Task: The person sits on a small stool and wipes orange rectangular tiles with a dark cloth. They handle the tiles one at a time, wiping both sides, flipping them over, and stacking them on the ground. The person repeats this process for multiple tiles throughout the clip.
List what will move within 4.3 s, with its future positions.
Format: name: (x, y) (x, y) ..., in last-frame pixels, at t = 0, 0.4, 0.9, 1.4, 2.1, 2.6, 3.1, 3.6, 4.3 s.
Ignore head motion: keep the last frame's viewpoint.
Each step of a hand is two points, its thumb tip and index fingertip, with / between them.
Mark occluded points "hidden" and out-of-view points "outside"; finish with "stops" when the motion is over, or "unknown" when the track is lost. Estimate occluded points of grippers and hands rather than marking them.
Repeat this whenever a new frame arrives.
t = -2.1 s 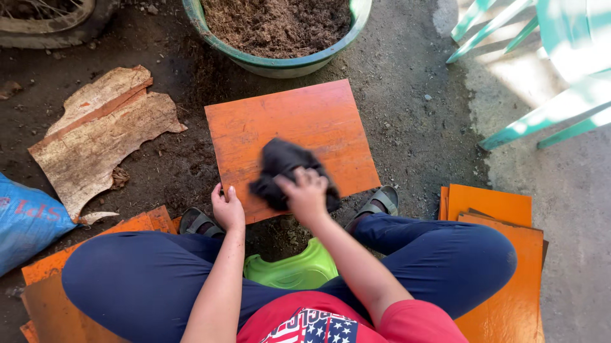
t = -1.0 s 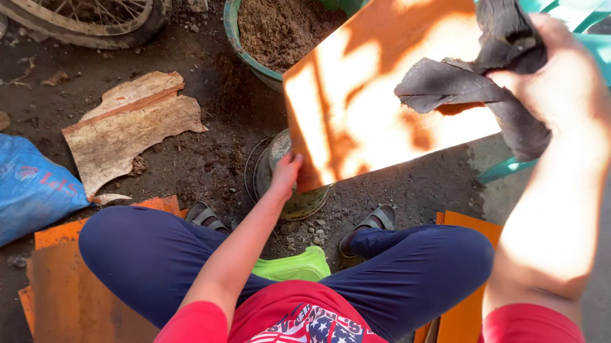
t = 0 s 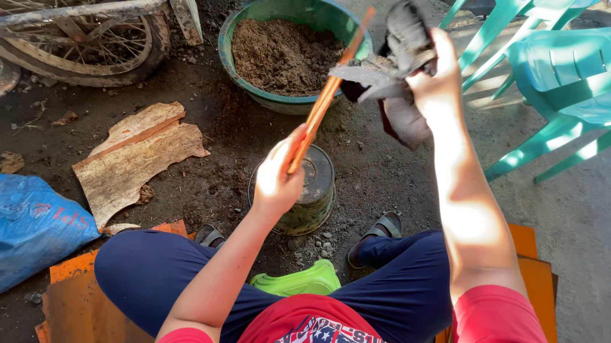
orange rectangular tile: (327, 93) (293, 123) (293, 114) (289, 119) (294, 114) (279, 97) (278, 139) (290, 132) (293, 137)
dark cloth: (399, 76) (343, 47) (377, 13) (377, 52) (345, 171) (451, 73) (401, 104) (393, 103) (341, 193)
left hand: (298, 162)/(300, 125) (269, 140)/(267, 127) (241, 100)/(235, 91) (237, 97)/(233, 89) (226, 117)/(218, 109) (201, 160)/(198, 151) (220, 160)/(180, 157) (289, 114)/(275, 115) (288, 124)/(272, 124)
right hand: (408, 73)/(419, 26) (346, 72)/(342, 43) (407, 16)/outside (336, 50)/(333, 39) (346, 149)/(342, 132) (421, 70)/(414, 63) (375, 93)/(372, 87) (403, 74)/(400, 67) (343, 171)/(339, 159)

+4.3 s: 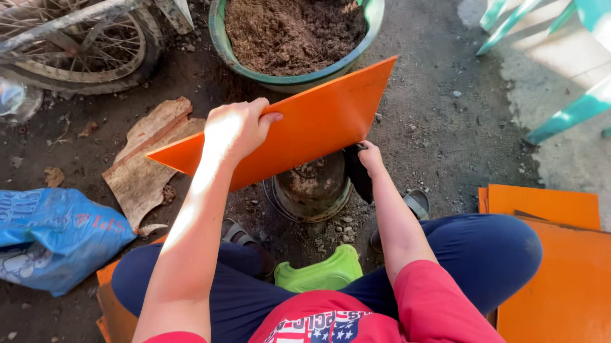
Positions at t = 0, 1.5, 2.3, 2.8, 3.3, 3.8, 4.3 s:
orange rectangular tile: (286, 129) (284, 101) (310, 166) (304, 166) (248, 154) (144, 145) (278, 119)
dark cloth: (358, 171) (366, 183) (294, 169) (359, 145) (354, 144) (311, 150) hidden
left hand: (279, 115)/(262, 116) (243, 156)/(244, 148) (264, 180)/(270, 178) (263, 180)/(270, 176) (217, 174)/(218, 166) (151, 191)/(143, 182) (243, 167)/(247, 155)
right hand: (358, 148)/(353, 134) (372, 158)/(365, 150) (284, 203)/(267, 185) (359, 149)/(356, 130) (358, 134)/(361, 114) (315, 170)/(315, 146) (323, 163)/(324, 146)

